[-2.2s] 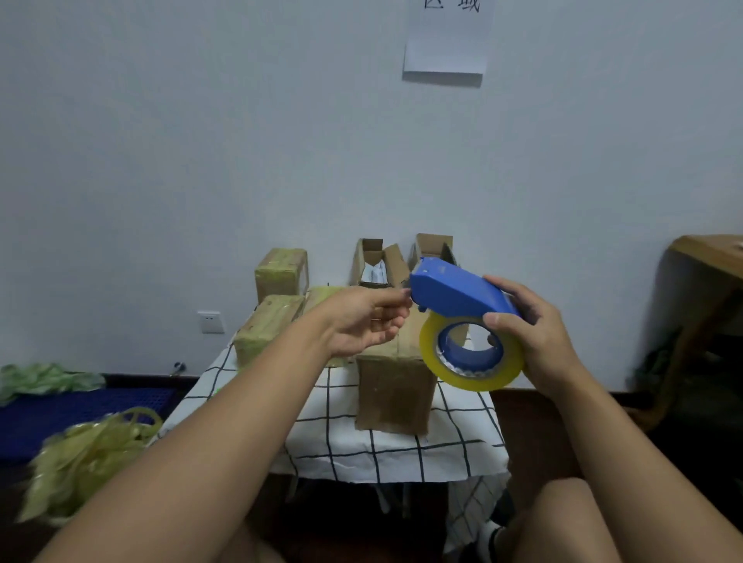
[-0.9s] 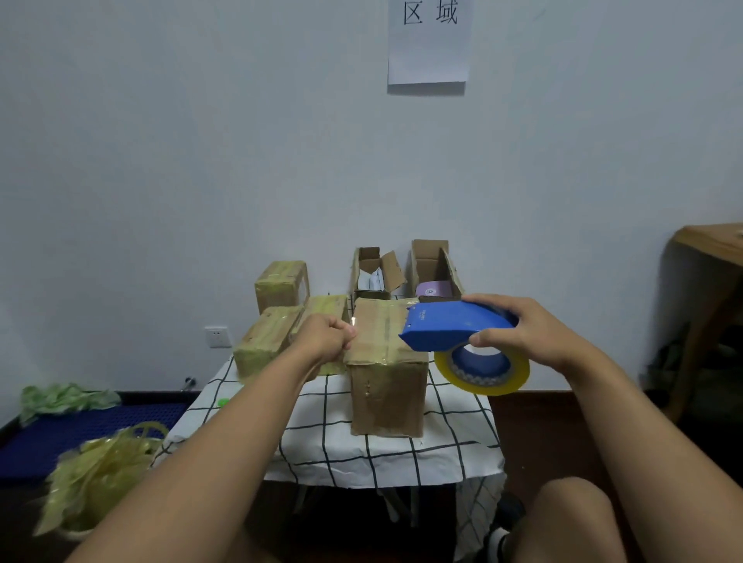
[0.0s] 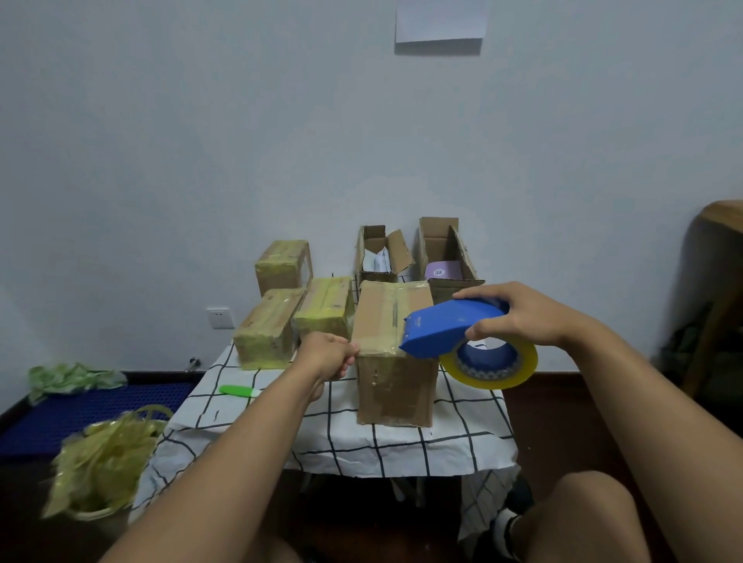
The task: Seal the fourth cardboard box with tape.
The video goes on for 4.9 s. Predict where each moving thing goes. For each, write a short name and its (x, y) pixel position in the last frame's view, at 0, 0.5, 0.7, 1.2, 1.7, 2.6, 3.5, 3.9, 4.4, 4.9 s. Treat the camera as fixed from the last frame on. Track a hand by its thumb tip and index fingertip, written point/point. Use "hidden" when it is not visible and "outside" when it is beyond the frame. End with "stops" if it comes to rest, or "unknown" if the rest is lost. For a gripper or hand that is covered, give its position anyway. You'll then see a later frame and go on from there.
blue tape dispenser with yellow tape roll: (469, 338) (468, 338) (468, 339) (490, 343) (525, 355) (474, 357) (468, 359) (472, 361) stops
left hand: (353, 348)/(351, 350) (371, 343)/(373, 312) (395, 370)/(395, 336) (395, 369)/(399, 349) (390, 365)/(428, 332) (427, 399)/(430, 340) (430, 341)/(425, 345) (443, 370)/(430, 352) (439, 362)/(431, 352) (431, 357)/(427, 343)
right hand: (467, 330)/(448, 298) (468, 330)/(448, 300) (468, 332)/(449, 300) (494, 335)/(474, 303) (524, 352)/(497, 316) (470, 347)/(496, 330) (462, 364)/(496, 344) (462, 372)/(497, 350) (462, 377)/(499, 355) (464, 379)/(499, 356)

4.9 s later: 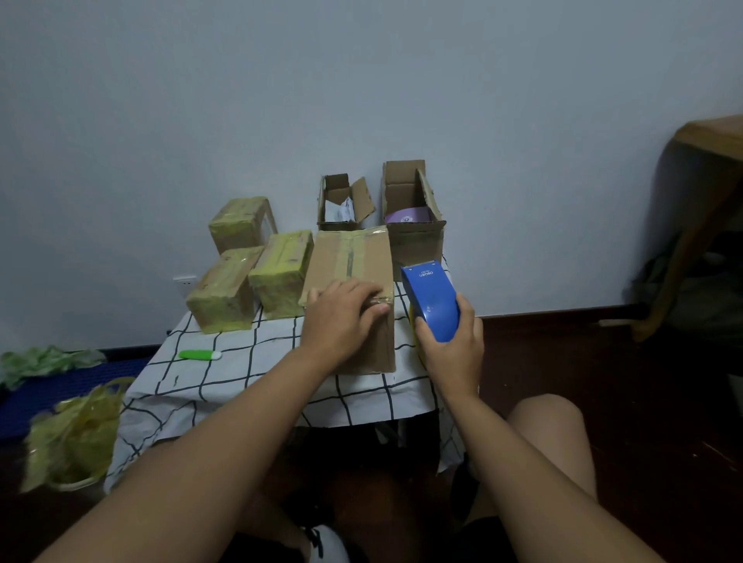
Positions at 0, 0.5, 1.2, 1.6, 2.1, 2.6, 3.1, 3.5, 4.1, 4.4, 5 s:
left hand: (383, 301)/(380, 287) (372, 295)/(380, 286) (359, 301)/(350, 284) (342, 310)/(332, 285) (314, 301)/(319, 285) (301, 308)/(291, 294) (308, 309)/(302, 307) (303, 306)/(303, 321) (301, 302)/(303, 303) (335, 300)/(334, 293) (366, 299)/(358, 299)

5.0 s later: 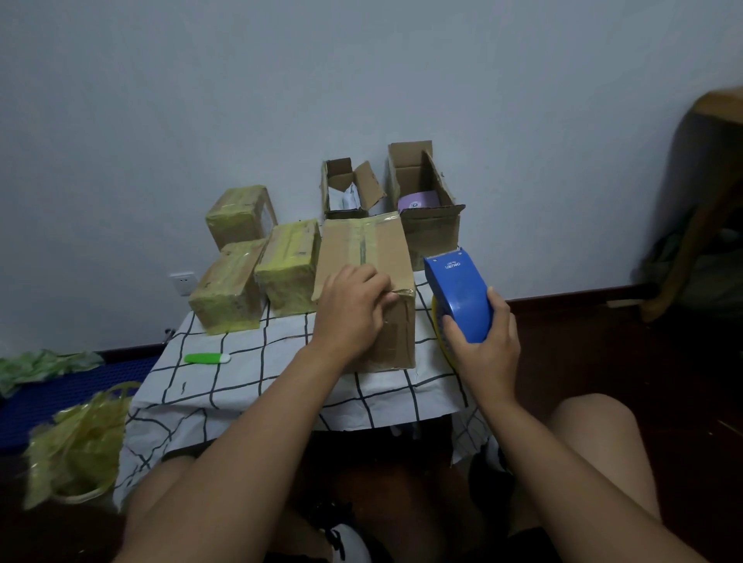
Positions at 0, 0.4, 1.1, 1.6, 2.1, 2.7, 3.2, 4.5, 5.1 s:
blue tape dispenser with yellow tape roll: (457, 300) (458, 299) (580, 225) (556, 244) (505, 255) (433, 268) (395, 276) (473, 276) (471, 287)
large brown cardboard box: (367, 291) (369, 292) (405, 305) (397, 309) (375, 304) (364, 301) stops
left hand: (389, 293)/(381, 293) (414, 289)/(405, 291) (339, 306)/(370, 268) (479, 302)/(443, 289) (320, 317)/(350, 289) (312, 266)/(327, 271) (303, 260)/(300, 264) (313, 294)/(313, 302) (315, 298)/(301, 310)
right hand: (447, 321)/(487, 289) (446, 322)/(488, 289) (585, 223)/(632, 209) (557, 240)/(606, 219) (512, 251)/(545, 220) (464, 256)/(450, 209) (422, 267)/(405, 213) (470, 266)/(442, 228) (472, 274)/(447, 242)

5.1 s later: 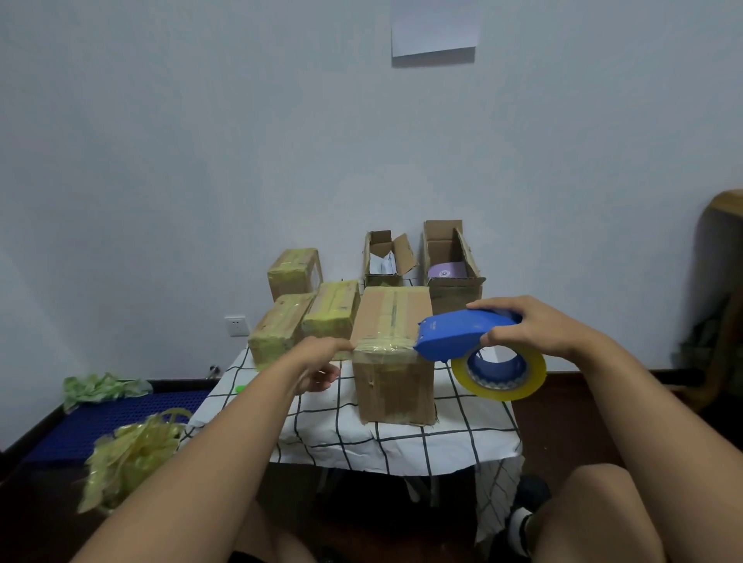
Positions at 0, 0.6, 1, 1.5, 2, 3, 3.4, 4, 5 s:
blue tape dispenser with yellow tape roll: (481, 348) (482, 351) (487, 355) (525, 386) (489, 338) (466, 356) stops
left hand: (353, 346)/(340, 355) (416, 367)/(412, 330) (416, 371)/(413, 347) (410, 377)/(417, 347) (433, 334)/(423, 351) (425, 341)/(423, 340) (429, 353)/(420, 352) (436, 359)/(419, 349) (437, 361)/(432, 358)
right hand: (481, 337)/(463, 310) (485, 339)/(466, 312) (496, 347)/(475, 316) (496, 380)/(478, 352) (486, 328)/(504, 303) (460, 368)/(492, 344) (460, 372)/(493, 347) stops

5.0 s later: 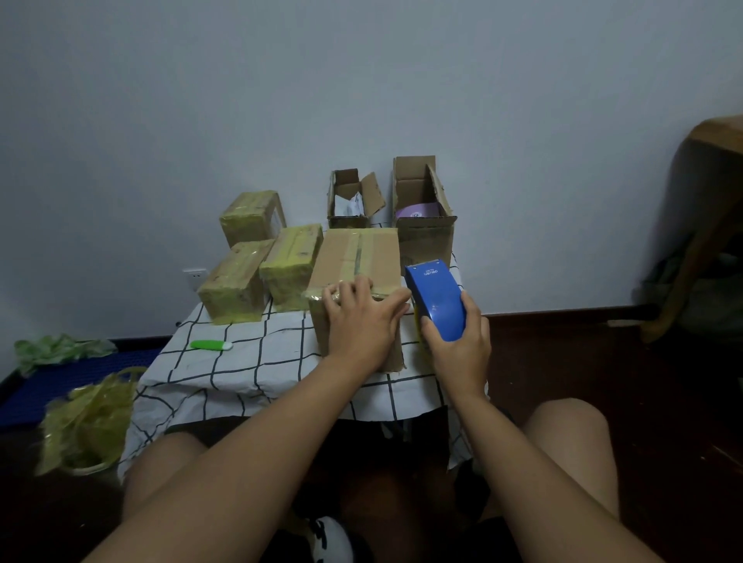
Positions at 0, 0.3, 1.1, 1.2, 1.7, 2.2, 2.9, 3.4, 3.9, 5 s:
left hand: (400, 304)/(397, 302) (401, 303)/(395, 275) (360, 300)/(353, 299) (365, 301)/(358, 298) (339, 294)/(339, 285) (339, 297)/(338, 295) (313, 309)/(298, 304) (309, 304)/(314, 312) (312, 303)/(312, 312) (307, 296)/(308, 284)

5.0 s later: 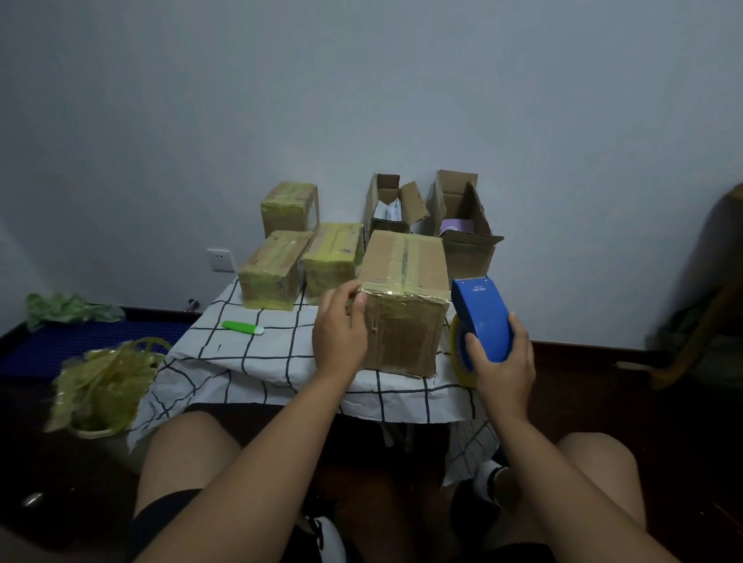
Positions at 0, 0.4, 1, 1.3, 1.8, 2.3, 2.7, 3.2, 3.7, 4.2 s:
blue tape dispenser with yellow tape roll: (479, 323) (480, 323) (481, 323) (483, 323) (484, 322) (484, 320) (486, 321) (484, 321) (499, 249) (482, 226)
left hand: (359, 294)/(359, 282) (357, 293)/(360, 291) (373, 290)/(372, 291) (418, 299)/(418, 284) (442, 299)/(438, 294) (452, 295)/(442, 295) (450, 296)/(448, 286) (421, 300)/(418, 294) (405, 237)/(398, 228) (409, 240)/(396, 232)
right hand: (471, 337)/(510, 314) (471, 336)/(511, 313) (471, 338)/(511, 314) (472, 338)/(510, 314) (473, 338)/(510, 315) (473, 334)/(510, 312) (474, 333)/(511, 312) (475, 332)/(512, 311) (494, 254)/(533, 232) (479, 228)/(516, 207)

